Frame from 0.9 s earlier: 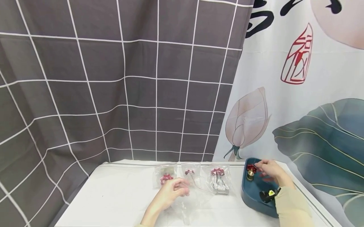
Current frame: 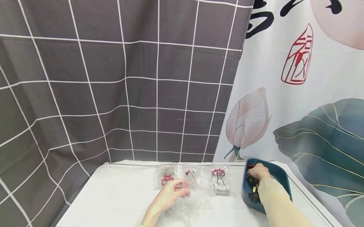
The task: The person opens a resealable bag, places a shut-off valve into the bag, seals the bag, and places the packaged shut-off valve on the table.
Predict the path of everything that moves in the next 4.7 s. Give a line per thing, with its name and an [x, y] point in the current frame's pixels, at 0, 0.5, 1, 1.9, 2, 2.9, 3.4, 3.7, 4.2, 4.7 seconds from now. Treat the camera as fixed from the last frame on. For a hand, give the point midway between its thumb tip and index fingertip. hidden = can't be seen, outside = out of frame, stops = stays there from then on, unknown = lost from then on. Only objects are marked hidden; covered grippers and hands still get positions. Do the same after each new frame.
brass shut-off valve with red handle: [251, 172] [254, 174] [255, 161] [218, 167] [216, 169] [203, 187] [194, 186] [189, 179] [189, 179] [193, 203]
left hand: [191, 189] [191, 189] [191, 189] [188, 186] [188, 186] [194, 189] [194, 189] [190, 184] [189, 183] [186, 183]
right hand: [257, 175] [260, 175] [262, 161] [228, 166] [226, 167] [209, 182] [196, 181] [191, 167] [202, 176] [207, 179]

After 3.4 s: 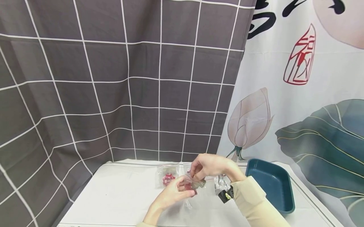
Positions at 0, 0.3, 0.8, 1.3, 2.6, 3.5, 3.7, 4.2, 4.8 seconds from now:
brass shut-off valve with red handle: [195, 185] [191, 179] [190, 178] [194, 202] [197, 199] stops
left hand: [195, 188] [192, 183] [190, 183] stops
right hand: [197, 180] [192, 166] [203, 175] [208, 178] [209, 176] [191, 184] [191, 185] [195, 186] [198, 186]

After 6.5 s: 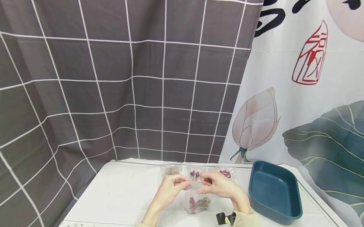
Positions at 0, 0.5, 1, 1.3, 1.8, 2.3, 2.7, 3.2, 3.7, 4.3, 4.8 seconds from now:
right hand: [205, 190] [204, 190] [208, 189] [206, 190] [208, 189] [207, 188] [206, 188] [212, 189] [213, 189] [214, 190] [215, 187]

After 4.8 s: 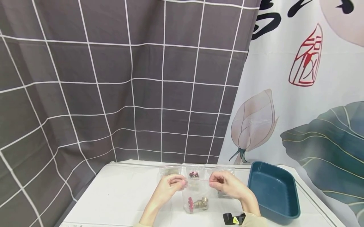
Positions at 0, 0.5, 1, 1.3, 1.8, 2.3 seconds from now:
brass shut-off valve with red handle: [198, 204] [197, 204] [189, 202] [168, 191] [145, 176] hidden
clear resealable plastic bag: [197, 196] [196, 196] [189, 191] [167, 180] [145, 167] hidden
left hand: [187, 182] [193, 200] [182, 194] [163, 183] [140, 170] unknown
right hand: [214, 187] [208, 197] [195, 193] [175, 184] [154, 169] unknown

